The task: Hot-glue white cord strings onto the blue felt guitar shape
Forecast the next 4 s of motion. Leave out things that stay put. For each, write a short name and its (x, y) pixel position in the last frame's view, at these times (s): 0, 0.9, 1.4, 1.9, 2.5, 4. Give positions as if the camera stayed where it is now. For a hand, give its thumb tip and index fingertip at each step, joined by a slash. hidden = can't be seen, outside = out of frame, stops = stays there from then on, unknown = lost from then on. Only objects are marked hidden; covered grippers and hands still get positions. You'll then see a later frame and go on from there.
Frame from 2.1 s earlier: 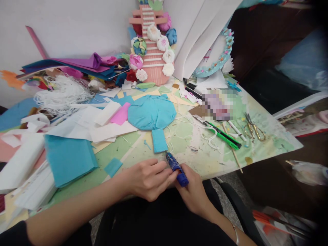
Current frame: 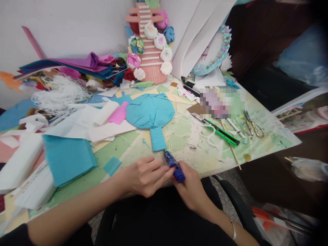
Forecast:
blue hot glue gun: (174, 166) (207, 168) (241, 144) (265, 128) stops
white cord string: (170, 144) (170, 144) (170, 144) (170, 144) (170, 160) (170, 139)
left hand: (167, 174)/(174, 170) (148, 143)/(151, 142) (159, 136)/(152, 144) (162, 135)/(154, 144) (159, 131)/(153, 136) (168, 138)/(167, 138)
right hand: (175, 175)/(176, 176) (199, 170)/(202, 166) unknown

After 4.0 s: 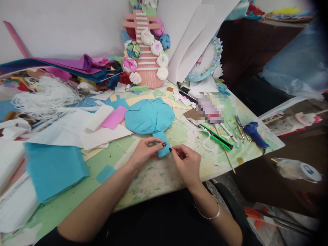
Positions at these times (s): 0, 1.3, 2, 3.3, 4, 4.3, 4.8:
white cord string: (170, 147) (170, 149) (174, 150) (168, 152) (171, 159) (172, 158) (188, 175)
right hand: (173, 149)/(171, 153) (171, 152)/(167, 153) (178, 156)/(175, 155) (172, 155)/(166, 155) (175, 167)/(177, 155) (183, 171)/(182, 163) (212, 184)/(213, 176)

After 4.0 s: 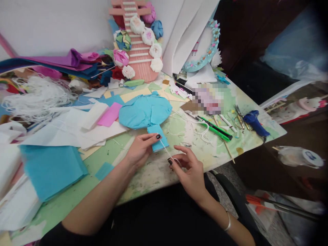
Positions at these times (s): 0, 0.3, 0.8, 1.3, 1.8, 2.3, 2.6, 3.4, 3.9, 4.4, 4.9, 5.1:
white cord string: (168, 153) (169, 152) (185, 168) (199, 168) (175, 165) (164, 154) (163, 155) (165, 157) (164, 156) (162, 151) (160, 147) (161, 147)
left hand: (163, 136)/(160, 136) (161, 135)/(159, 135) (159, 134)/(157, 135) (155, 132)/(152, 133) (158, 134)/(156, 135) (161, 136)/(158, 135) (161, 137)/(157, 136) (162, 139)/(158, 137) (162, 139)/(157, 136) (162, 138)/(158, 134) stops
right hand: (172, 160)/(174, 149) (181, 164)/(180, 157) (210, 176)/(212, 168) (262, 224)/(254, 219) (183, 159)/(177, 152) (165, 159)/(164, 166) (166, 164)/(166, 172) (169, 165)/(168, 175) (168, 163)/(168, 174) (166, 157)/(166, 168) (163, 147)/(165, 158) (164, 145)/(162, 151)

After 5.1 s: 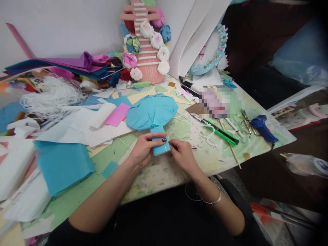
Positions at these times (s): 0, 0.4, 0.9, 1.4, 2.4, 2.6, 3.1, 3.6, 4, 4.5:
blue felt guitar shape: (152, 115) (152, 114) (149, 88) (140, 140) (148, 130) (148, 129) (155, 146) (157, 150) (139, 131) (152, 141)
white cord string: (167, 148) (178, 163) (163, 97) (168, 118) (165, 128) (165, 128) (175, 160) (178, 166) (159, 96) (161, 133)
left hand: (168, 141)/(165, 135) (168, 137)/(167, 130) (158, 79)/(168, 87) unknown
right hand: (169, 147)/(168, 153) (170, 138)/(162, 125) (165, 99)/(152, 92) (147, 45)/(157, 78) (150, 67)/(152, 84) (150, 68)/(153, 85) (167, 91)/(166, 108) (172, 96)/(168, 111) (173, 122)/(172, 114) (179, 167)/(178, 169)

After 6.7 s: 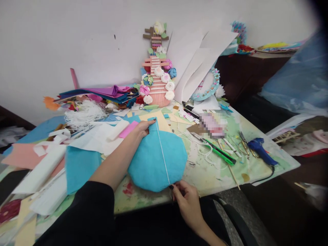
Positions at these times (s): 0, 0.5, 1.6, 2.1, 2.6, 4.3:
blue hot glue gun: (261, 150) (261, 150) (261, 150) (261, 150) (261, 150) (181, 126)
blue felt guitar shape: (158, 159) (161, 154) (159, 143) (161, 123) (152, 129) (155, 128)
white cord string: (163, 156) (166, 153) (163, 145) (165, 137) (158, 134) (162, 133)
left hand: (158, 121)/(158, 121) (160, 128)/(153, 129) (160, 164)/(168, 158) (156, 134)/(164, 130) (150, 140)/(156, 137) (163, 146)/(159, 139)
right hand: (172, 184)/(173, 197) (172, 176)/(172, 184) (168, 166)/(167, 167) (209, 163)/(208, 155) (259, 158)/(274, 158) (171, 128)/(178, 130)

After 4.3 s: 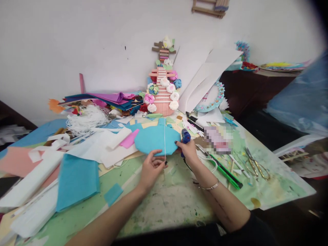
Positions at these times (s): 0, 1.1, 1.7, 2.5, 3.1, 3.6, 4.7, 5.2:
blue hot glue gun: (186, 139) (191, 138) (189, 140) (190, 139) (190, 138) (181, 165) (182, 167) (182, 169)
left hand: (166, 161)/(161, 152) (166, 162)/(166, 160) (166, 160)/(165, 161) (167, 156)/(166, 158) stops
right hand: (175, 141)/(181, 142) (180, 140)/(186, 140) (178, 142)/(183, 142) (179, 141)/(184, 141) (181, 140)/(184, 141) (175, 173)/(176, 174) (178, 176)/(189, 167) (180, 177)/(185, 172)

